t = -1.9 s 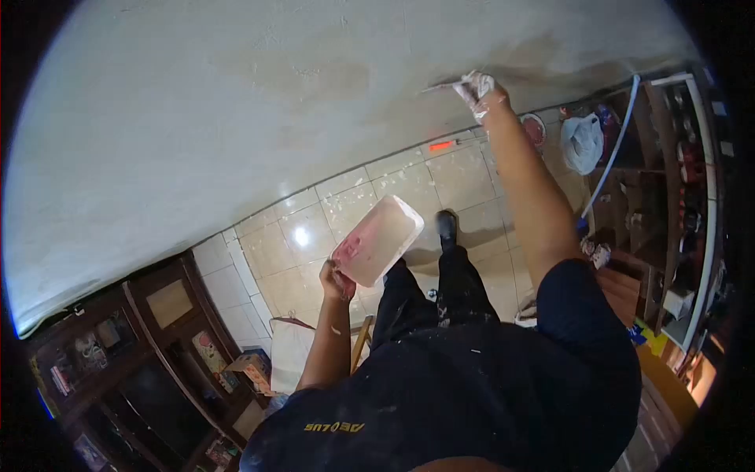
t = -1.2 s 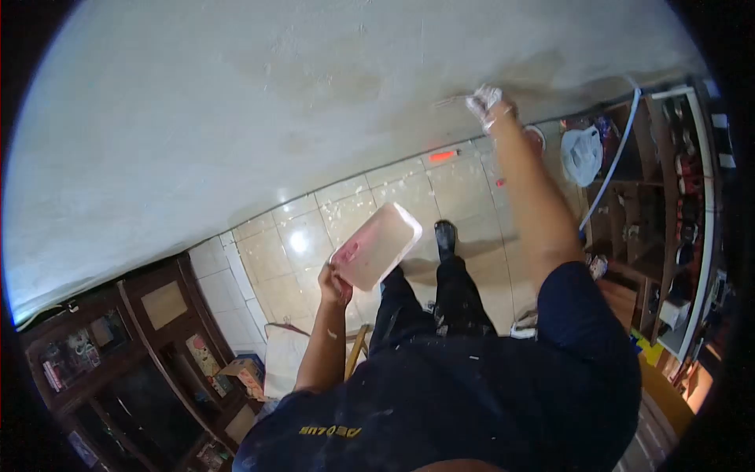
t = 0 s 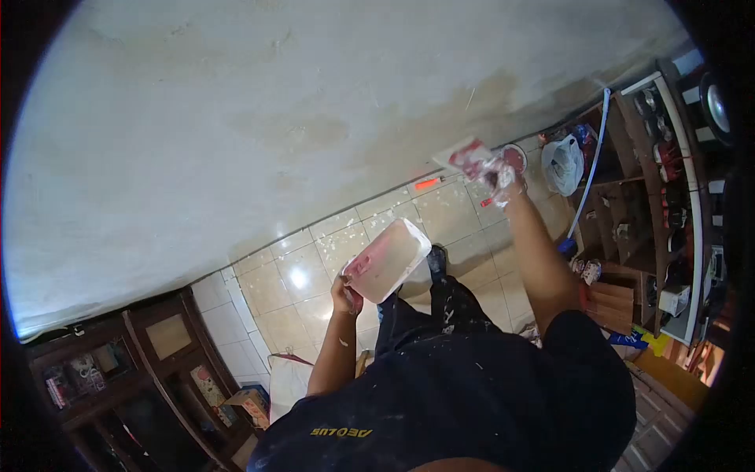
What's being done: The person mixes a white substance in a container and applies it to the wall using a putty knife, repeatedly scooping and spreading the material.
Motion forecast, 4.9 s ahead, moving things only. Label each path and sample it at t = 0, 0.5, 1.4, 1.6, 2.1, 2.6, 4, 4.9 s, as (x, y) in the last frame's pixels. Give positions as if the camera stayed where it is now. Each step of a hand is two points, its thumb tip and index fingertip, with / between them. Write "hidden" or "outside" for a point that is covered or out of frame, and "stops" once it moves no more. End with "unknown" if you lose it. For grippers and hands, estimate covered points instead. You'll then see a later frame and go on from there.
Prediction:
pink plastic tray: (387, 260) (390, 263) (411, 258) (416, 248) (413, 253) (414, 246) (410, 260) (437, 264)
red putty knife: (466, 159) (476, 93) (508, 73) (541, 73) (468, 120) (488, 138) (534, 51) (553, 131)
left hand: (345, 276)/(358, 258) (348, 277)/(358, 262) (367, 280)/(380, 261) (372, 270)/(386, 250) (374, 271)/(380, 251) (373, 270)/(383, 248) (369, 288)/(381, 266) (390, 294)/(403, 271)
right hand: (486, 161)/(483, 162) (512, 86)/(500, 81) (541, 69)/(531, 66) (572, 94)/(565, 91) (488, 108)/(484, 110) (513, 145)/(510, 141) (572, 75)/(566, 73) (579, 157)/(582, 149)

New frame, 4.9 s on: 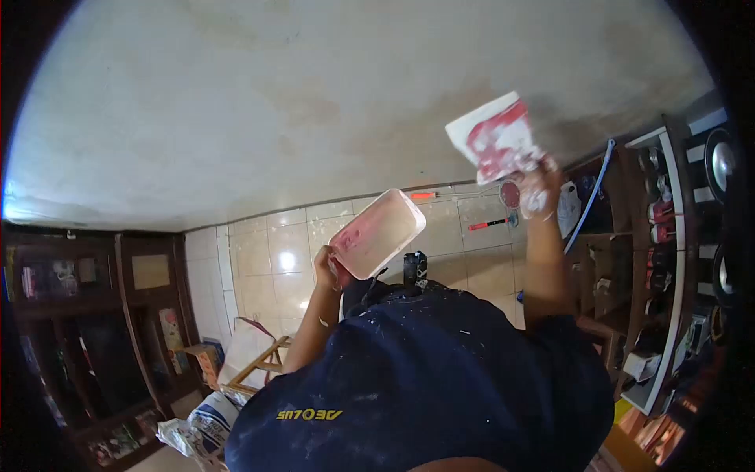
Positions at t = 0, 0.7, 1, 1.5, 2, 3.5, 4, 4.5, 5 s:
pink plastic tray: (377, 234) (386, 300) (382, 336) (367, 327) (342, 225) (300, 205) (282, 233) (277, 243) (274, 253)
red putty knife: (495, 136) (408, 363) (445, 348) (451, 283) (356, 277) (344, 194) (374, 174) (363, 112) (380, 121)
left hand: (331, 246)/(348, 232) (338, 306)/(355, 289) (345, 347)/(357, 330) (326, 341)/(339, 323) (303, 241)/(312, 228) (268, 207)/(280, 201) (248, 236)/(263, 227) (243, 254)/(254, 244) (244, 262)/(254, 253)
right hand: (519, 161)/(524, 156) (427, 378)/(422, 376) (473, 354)/(473, 347) (474, 295)/(475, 286) (396, 280)/(389, 279) (359, 189)/(354, 188) (392, 183)/(391, 177) (389, 104)/(386, 101) (400, 120)/(398, 119)

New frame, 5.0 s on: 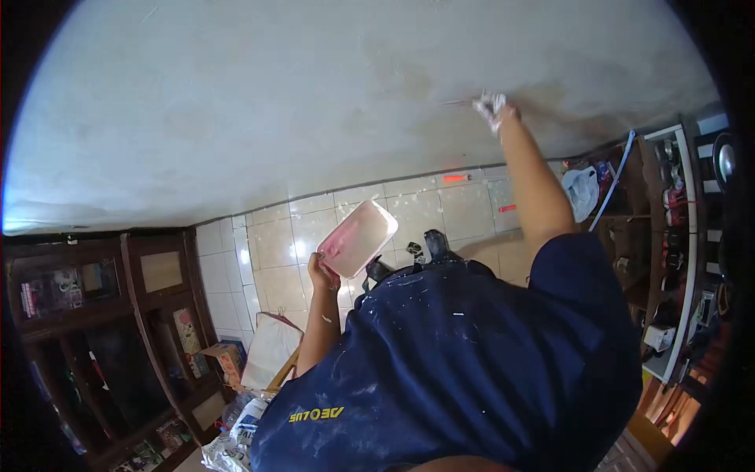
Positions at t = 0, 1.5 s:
pink plastic tray: (356, 238) (388, 226)
red putty knife: (467, 101) (540, 67)
left hand: (319, 251)/(330, 240) (349, 242)/(361, 230)
right hand: (488, 102)/(485, 101) (575, 77)/(566, 77)

